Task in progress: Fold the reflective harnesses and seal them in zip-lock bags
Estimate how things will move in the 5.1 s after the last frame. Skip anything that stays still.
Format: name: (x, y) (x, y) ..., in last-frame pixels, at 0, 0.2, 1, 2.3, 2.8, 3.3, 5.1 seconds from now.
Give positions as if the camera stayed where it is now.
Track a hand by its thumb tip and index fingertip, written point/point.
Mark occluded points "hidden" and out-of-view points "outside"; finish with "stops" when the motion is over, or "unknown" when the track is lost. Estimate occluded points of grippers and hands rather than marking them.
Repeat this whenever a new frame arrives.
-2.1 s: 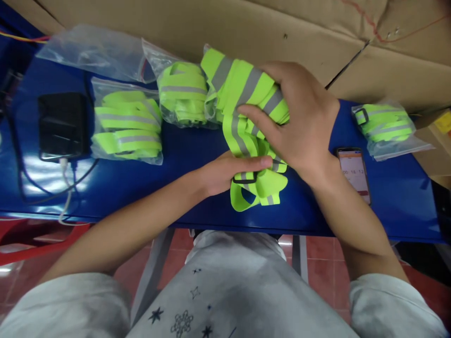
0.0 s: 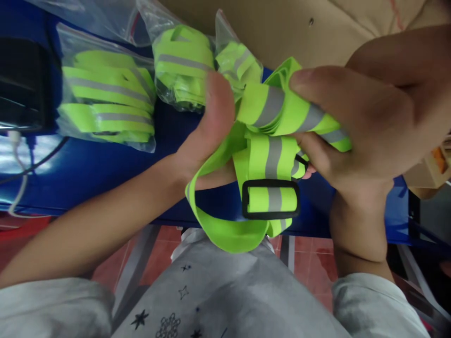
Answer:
neon yellow reflective harness: hidden (248, 151) (267, 149) (322, 87) (289, 112) (269, 108) (305, 151)
clear zip-lock bag: (99, 17) (99, 17) (99, 17) (99, 17) (99, 17) (99, 17) outside

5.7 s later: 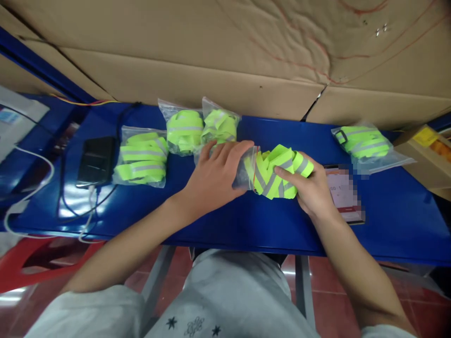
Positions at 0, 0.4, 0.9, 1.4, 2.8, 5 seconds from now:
neon yellow reflective harness: (280, 173) (272, 176) (266, 189) (265, 188) (249, 181) (214, 200)
clear zip-lock bag: (229, 165) (225, 179) (228, 184) (222, 186) (215, 182) (219, 197)
left hand: (249, 182)/(250, 145) (260, 200)/(256, 156) (259, 214)/(261, 163) (261, 208)/(261, 164) (255, 190)/(256, 148) unknown
right hand: (274, 171)/(280, 159) (267, 174)/(277, 151) (272, 180)/(265, 176) (260, 183)/(263, 171) (256, 191)/(252, 167) (247, 207)/(238, 196)

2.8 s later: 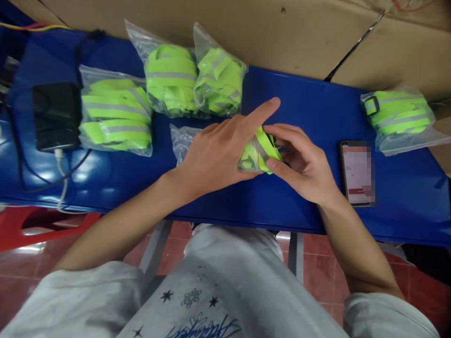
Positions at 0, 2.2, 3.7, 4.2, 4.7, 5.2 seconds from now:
neon yellow reflective harness: (258, 152) (215, 174) (238, 173) (238, 176) (237, 180) (238, 182)
clear zip-lock bag: (215, 150) (220, 169) (237, 171) (236, 172) (237, 176) (237, 177)
right hand: (267, 165)/(264, 134) (255, 184)/(246, 170) (270, 143)/(273, 154) (268, 146)/(272, 157) (267, 151)/(270, 157) (266, 153)/(268, 160)

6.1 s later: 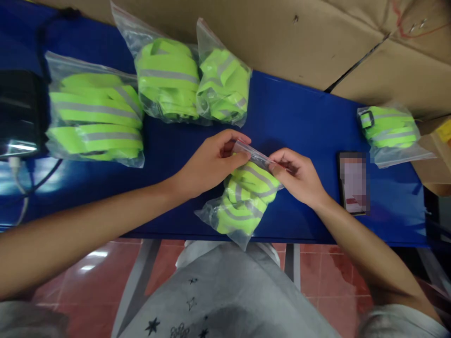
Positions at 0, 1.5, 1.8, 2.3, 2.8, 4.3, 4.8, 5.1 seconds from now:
neon yellow reflective harness: (245, 198) (248, 201) (248, 203) (247, 206) (247, 206) (253, 181) (277, 151) (316, 134)
clear zip-lock bag: (243, 194) (245, 194) (246, 196) (245, 198) (245, 199) (252, 172) (278, 149) (323, 137)
left hand: (254, 156)/(253, 146) (262, 164)/(254, 167) (261, 166)/(254, 170) (262, 171)/(254, 174) (262, 173)/(258, 175) (244, 125)/(258, 146) (242, 133)/(247, 110) (204, 99)/(204, 63)
right hand: (267, 164)/(269, 169) (267, 172)/(269, 175) (266, 174)/(268, 178) (264, 177)/(266, 179) (262, 179)/(264, 179) (286, 151)/(284, 163) (324, 128)/(312, 141) (318, 132)/(316, 116)

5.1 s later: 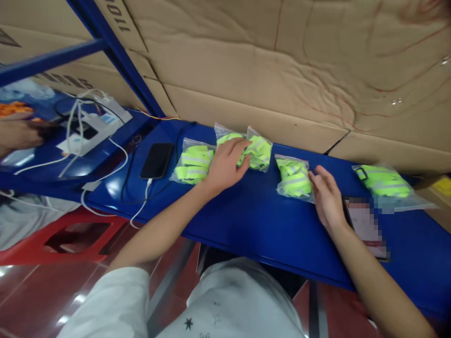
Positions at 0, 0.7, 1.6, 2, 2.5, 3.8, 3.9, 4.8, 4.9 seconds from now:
neon yellow reflective harness: (383, 181) (380, 176) (264, 175) (264, 185) (255, 193) (264, 183) (263, 182) (325, 139) (327, 131)
clear zip-lock bag: (389, 189) (385, 186) (272, 176) (268, 187) (259, 196) (263, 185) (262, 183) (319, 139) (321, 131)
left hand: (250, 158)/(251, 144) (239, 155)/(236, 140) (261, 169)/(258, 153) (259, 175)/(256, 158) (274, 204)/(265, 204) (257, 167)/(251, 173) (254, 158)/(248, 168) (259, 166)/(255, 168) (259, 167)/(255, 170)
right hand: (317, 177)/(317, 168) (355, 168)/(377, 162) (297, 191)/(306, 173) (289, 188)/(284, 191) (274, 201)/(272, 205) (280, 195)/(281, 205) (284, 190)/(273, 199) (344, 113)/(348, 119) (353, 99)/(354, 102)

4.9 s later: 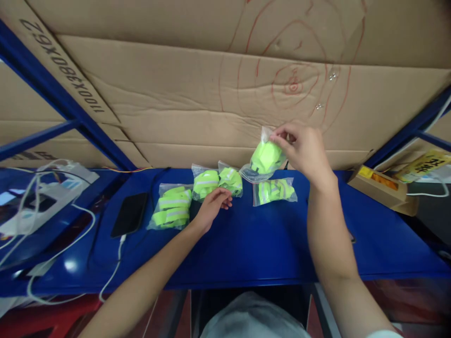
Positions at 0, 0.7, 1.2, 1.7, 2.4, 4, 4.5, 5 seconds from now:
neon yellow reflective harness: (266, 157) (274, 166) (269, 157) (229, 180) (244, 177) (237, 187) (241, 181) (255, 170)
clear zip-lock bag: (264, 158) (274, 156) (270, 142) (229, 172) (247, 168) hidden (336, 172) (336, 172)
left hand: (233, 193)/(231, 197) (238, 198)/(235, 201) (239, 198)/(236, 200) (239, 201)/(240, 188) (228, 191)/(231, 190) (228, 190)/(224, 184) (234, 181)/(226, 177) (251, 175)/(241, 169)
right hand: (273, 136)/(275, 138) (282, 131)/(285, 132) (277, 126)/(274, 132) (247, 168)/(251, 171) (256, 154)/(261, 158) unknown

